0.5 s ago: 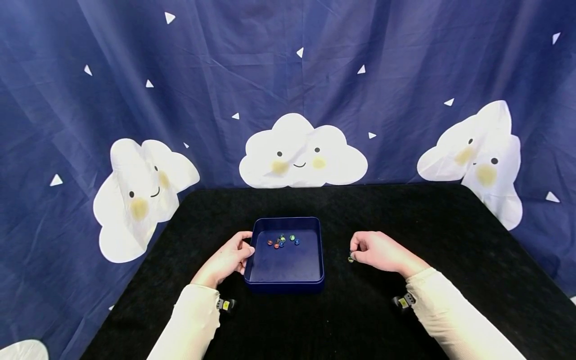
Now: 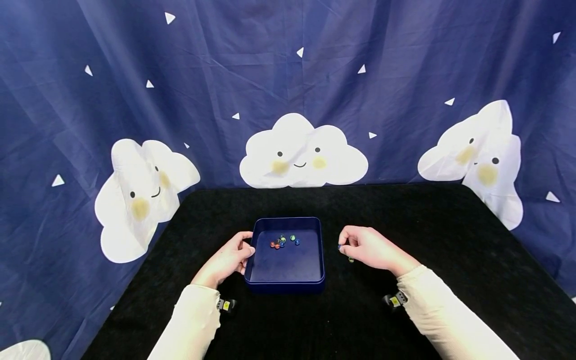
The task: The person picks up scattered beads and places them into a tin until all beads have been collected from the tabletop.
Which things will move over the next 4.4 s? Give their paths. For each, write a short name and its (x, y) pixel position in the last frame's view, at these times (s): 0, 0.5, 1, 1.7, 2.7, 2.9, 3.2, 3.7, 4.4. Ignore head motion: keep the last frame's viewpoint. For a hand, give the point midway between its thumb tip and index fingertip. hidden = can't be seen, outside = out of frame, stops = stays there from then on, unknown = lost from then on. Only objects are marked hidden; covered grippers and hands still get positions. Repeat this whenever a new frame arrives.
blue glass bead: (339, 247) (322, 246) (266, 238) stops
yellow-green glass bead: (351, 260) (351, 260) (351, 260) (351, 260) (351, 261) (350, 259) (346, 254) (332, 240) (318, 240)
right hand: (341, 249) (324, 248) (324, 247) (346, 252) (352, 263) (351, 262) (346, 256) (333, 242) (318, 242)

